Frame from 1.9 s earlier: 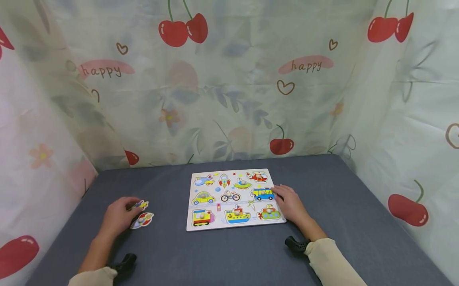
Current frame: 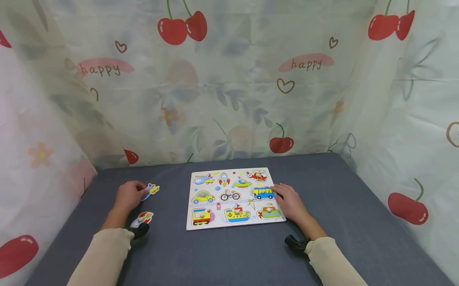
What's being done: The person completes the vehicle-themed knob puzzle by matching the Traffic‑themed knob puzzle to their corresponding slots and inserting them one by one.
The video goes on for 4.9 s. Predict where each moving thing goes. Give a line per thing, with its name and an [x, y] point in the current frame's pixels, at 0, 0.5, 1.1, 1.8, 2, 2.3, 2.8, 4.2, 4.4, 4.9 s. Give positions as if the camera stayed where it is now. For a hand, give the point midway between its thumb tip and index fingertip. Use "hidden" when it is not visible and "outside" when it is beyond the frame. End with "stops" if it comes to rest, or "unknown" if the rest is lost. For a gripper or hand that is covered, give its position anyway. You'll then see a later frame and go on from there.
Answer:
blue and yellow airplane puzzle piece: [150, 191] [162, 185] [178, 178] [197, 177] [201, 177] [204, 177] stops
left hand: [150, 189] [162, 183] [178, 176] [196, 176] [200, 176] [203, 175] stops

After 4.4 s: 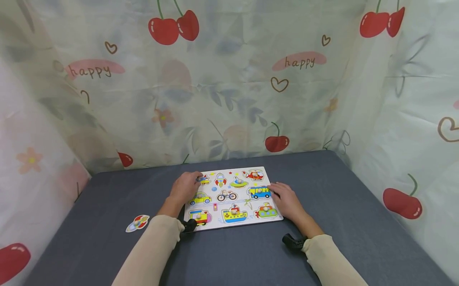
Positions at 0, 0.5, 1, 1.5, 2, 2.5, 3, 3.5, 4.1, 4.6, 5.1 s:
red and white rocket puzzle piece: [138, 223] [138, 223] [138, 223] [138, 223] [138, 223] [138, 223] [141, 222] [139, 223] [139, 222] [140, 222] [146, 219]
left hand: [203, 178] [202, 178] [198, 184] [186, 193] [168, 204] [156, 214] [149, 218] [144, 221] [142, 221] [143, 220] [149, 218]

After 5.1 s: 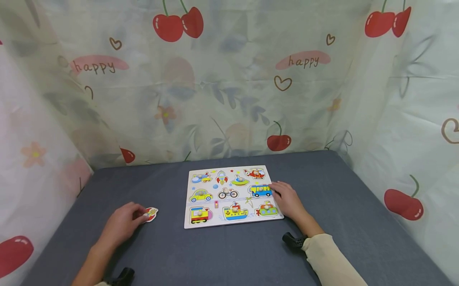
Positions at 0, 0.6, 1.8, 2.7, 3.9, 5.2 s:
red and white rocket puzzle piece: [148, 214] [160, 208] [191, 197] [206, 187] [216, 180] [221, 178]
left hand: [150, 214] [162, 207] [193, 197] [209, 185] [217, 179] [222, 176]

